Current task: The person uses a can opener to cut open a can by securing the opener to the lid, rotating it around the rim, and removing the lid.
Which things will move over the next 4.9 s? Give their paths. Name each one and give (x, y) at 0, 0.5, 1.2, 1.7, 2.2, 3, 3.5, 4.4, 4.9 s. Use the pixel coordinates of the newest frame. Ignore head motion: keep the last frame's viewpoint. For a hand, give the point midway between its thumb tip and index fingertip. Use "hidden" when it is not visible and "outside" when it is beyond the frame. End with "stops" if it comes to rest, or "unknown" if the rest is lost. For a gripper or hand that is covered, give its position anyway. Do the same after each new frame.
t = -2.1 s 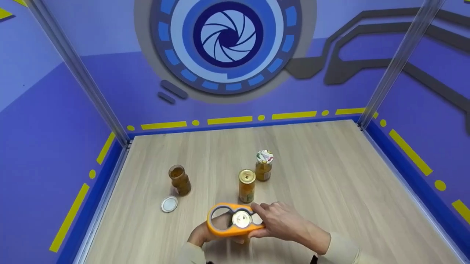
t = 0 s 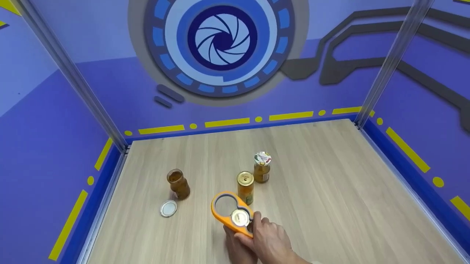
left hand: (234, 219) (249, 224) (251, 222) (246, 224) (235, 217) (239, 225) unknown

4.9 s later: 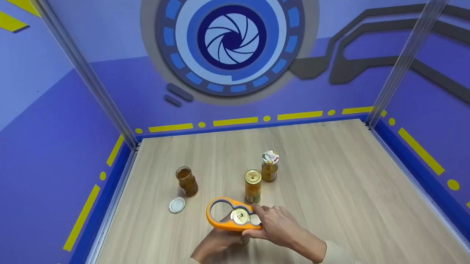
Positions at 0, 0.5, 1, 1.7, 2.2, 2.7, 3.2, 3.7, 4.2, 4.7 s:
orange jar opener: (234, 215) (239, 213) (245, 216) (253, 218) (254, 220) (256, 220) (258, 219) (256, 218) (254, 219) (252, 223)
glass jar of orange fruit: (242, 235) (236, 226) (231, 213) (221, 184) (218, 175) stops
gold lid with white underside: (239, 216) (245, 214) (250, 217) (259, 219) (260, 222) (262, 221) (263, 221) (261, 220) (260, 220) (257, 225)
left hand: (249, 227) (244, 220) (237, 206) (227, 182) (223, 174) (221, 171) (219, 176) (223, 189) (243, 208) (254, 219)
right hand: (251, 225) (255, 221) (261, 226) (269, 228) (270, 229) (272, 228) (273, 228) (272, 228) (270, 228) (267, 231)

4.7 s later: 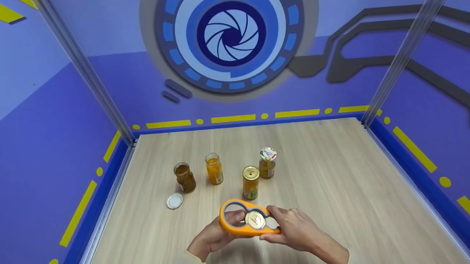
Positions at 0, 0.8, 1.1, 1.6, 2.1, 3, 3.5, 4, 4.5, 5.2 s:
orange jar opener: (250, 219) (248, 224) (249, 225) (250, 225) (255, 221) (269, 215) (272, 213) (274, 214) stops
gold lid with white underside: (255, 220) (255, 225) (256, 226) (255, 225) (237, 217) (210, 191) (214, 191) (218, 193) (219, 195) (218, 199)
left hand: (252, 214) (261, 223) (262, 224) (259, 224) (234, 212) (213, 191) (219, 190) (223, 194) (224, 196) (224, 199)
right hand: (265, 226) (264, 230) (264, 231) (266, 231) (270, 228) (282, 223) (286, 223) stops

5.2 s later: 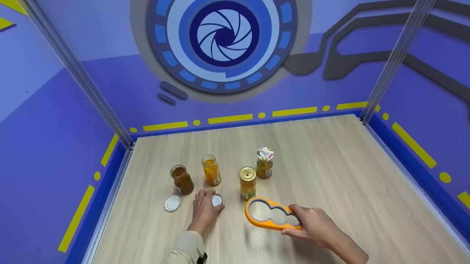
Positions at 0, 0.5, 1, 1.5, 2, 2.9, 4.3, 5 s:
orange jar opener: (274, 214) (275, 214) (278, 210) (281, 201) (280, 191) (267, 184) (257, 196) (256, 196)
glass jar of orange fruit: (248, 188) (248, 188) (248, 188) (248, 188) (247, 188) (253, 200) (260, 215) (259, 215)
gold lid: (248, 173) (248, 173) (248, 173) (248, 173) (247, 174) (254, 184) (262, 197) (261, 197)
left hand: (223, 201) (221, 200) (227, 192) (244, 180) (250, 180) (258, 190) (266, 204) (266, 204)
right hand: (287, 224) (288, 223) (290, 219) (293, 212) (293, 202) (281, 193) (270, 205) (269, 203)

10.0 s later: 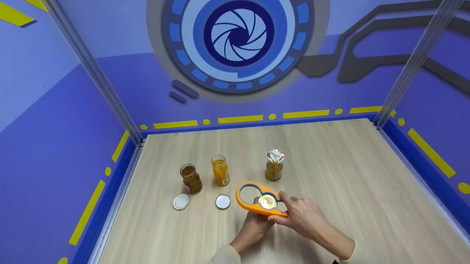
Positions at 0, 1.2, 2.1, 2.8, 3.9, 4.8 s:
left hand: (276, 210) (268, 208) (264, 210) (264, 209) (271, 207) unknown

